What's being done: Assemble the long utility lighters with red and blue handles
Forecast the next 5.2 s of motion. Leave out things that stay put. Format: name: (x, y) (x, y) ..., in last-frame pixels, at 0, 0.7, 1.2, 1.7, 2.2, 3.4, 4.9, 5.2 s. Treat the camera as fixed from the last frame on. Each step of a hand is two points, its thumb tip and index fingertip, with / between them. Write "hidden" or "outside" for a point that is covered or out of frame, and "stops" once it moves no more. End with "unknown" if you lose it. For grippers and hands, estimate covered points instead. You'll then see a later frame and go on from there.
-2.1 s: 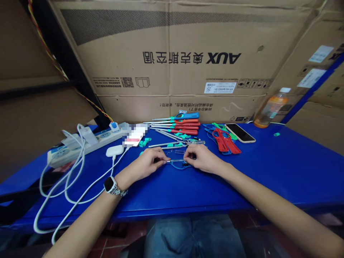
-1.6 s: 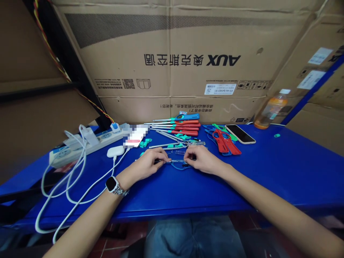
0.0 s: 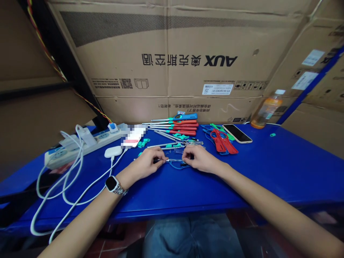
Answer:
green plastic trigger: hidden hidden hidden hidden (188, 135) (181, 145) (175, 160) (175, 163)
left hand: (166, 160)/(167, 164) (173, 160)/(173, 162) (169, 161)/(172, 164) (167, 162)/(173, 164) (171, 156)/(173, 158) (183, 147)/(183, 139) (171, 156)/(175, 159) (170, 159)/(174, 164)
right hand: (184, 159)/(184, 162) (185, 159)/(183, 162) (184, 160)/(182, 162) (183, 161)/(181, 163) (189, 138)/(186, 137) (183, 147)/(181, 144) (188, 165)/(185, 166) (188, 166)/(190, 172)

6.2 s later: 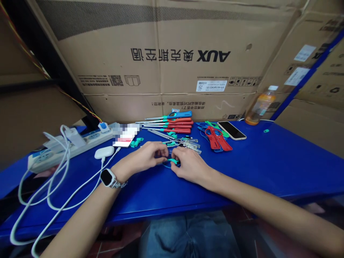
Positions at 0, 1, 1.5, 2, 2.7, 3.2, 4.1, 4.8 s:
blue lighter body with metal tube: (171, 164) (172, 164) (178, 161) stops
red handle shell: (223, 143) (223, 143) (223, 143) (218, 139) (203, 138) (214, 147) (213, 142) (213, 142)
red handle shell: (213, 140) (213, 140) (213, 140) (213, 137) (198, 135) (201, 142) hidden (205, 140)
left hand: (167, 160)/(167, 161) (167, 166)/(169, 169) (173, 157)/(170, 156) (200, 142)/(196, 144) (194, 139)/(193, 140) (197, 138)/(197, 139) (196, 136)/(197, 137) (201, 135)/(201, 138)
right hand: (172, 162)/(172, 161) (174, 163)/(175, 164) (191, 149)/(188, 151) (211, 142)/(215, 139) (198, 138)/(198, 135) (209, 136)/(210, 133) (210, 136)/(209, 137) (214, 136)/(216, 136)

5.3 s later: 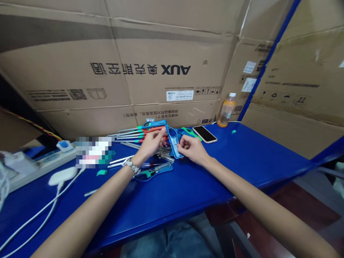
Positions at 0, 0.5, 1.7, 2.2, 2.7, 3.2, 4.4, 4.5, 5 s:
blue handle cover shell: (173, 143) (148, 154) (152, 171) (154, 172) (153, 171) (153, 172) (149, 169) stops
left hand: (166, 129)/(167, 139) (135, 142)/(134, 147) (135, 179)/(135, 178) (136, 178)/(137, 177) (136, 176)/(137, 174) (136, 178)/(136, 177) (135, 175)/(137, 173) stops
right hand: (177, 146)/(182, 148) (160, 157)/(160, 153) (159, 174)/(156, 167) (160, 174)/(159, 168) (160, 175)/(159, 169) (160, 176)/(159, 170) (155, 173)/(153, 169) (156, 174)/(154, 169) (155, 175)/(160, 172)

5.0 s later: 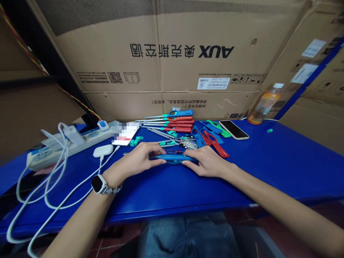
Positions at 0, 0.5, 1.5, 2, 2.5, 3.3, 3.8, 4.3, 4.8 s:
blue lighter body with metal tube: (174, 160) (175, 164) (174, 165) stops
blue handle cover shell: (176, 157) (178, 162) (177, 162) (177, 153) (177, 153) (178, 153) (178, 163) stops
left hand: (167, 160)/(166, 157) (166, 165)/(168, 161) (165, 164)/(165, 161) (165, 164)/(170, 162) (165, 164)/(176, 160) (166, 170)/(170, 162) (163, 172)/(164, 162) (161, 167)/(161, 168) (163, 167)/(162, 166)
right hand: (183, 163)/(186, 161) (180, 169)/(178, 159) (174, 173)/(174, 162) (178, 158)/(178, 153) (177, 159)/(178, 153) (179, 159)/(178, 151) (179, 172)/(175, 160) (178, 173)/(174, 162) (177, 174)/(172, 163)

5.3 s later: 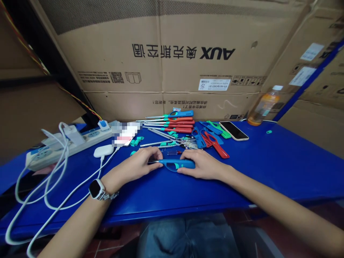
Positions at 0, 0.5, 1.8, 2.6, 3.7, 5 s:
blue lighter body with metal tube: (176, 165) (177, 158) (165, 150) (176, 146) (173, 162) (169, 164)
green plastic trigger: (176, 166) hidden hidden hidden (165, 162) (165, 163)
blue handle cover shell: (179, 163) (180, 158) (167, 153) (178, 148) (176, 161) (173, 162)
small red and clear screwdriver: (176, 153) (176, 153) (179, 150) (184, 143) (183, 133) (190, 132)
left hand: (164, 164)/(161, 162) (162, 156)/(163, 154) (161, 122)/(163, 128) (166, 123)/(165, 126) (175, 169)/(173, 160) (169, 153)/(165, 149)
right hand: (178, 171)/(180, 164) (183, 164)/(187, 165) (176, 155)/(178, 153) (179, 149)/(171, 155) (177, 132)/(179, 140) (183, 130)/(184, 135)

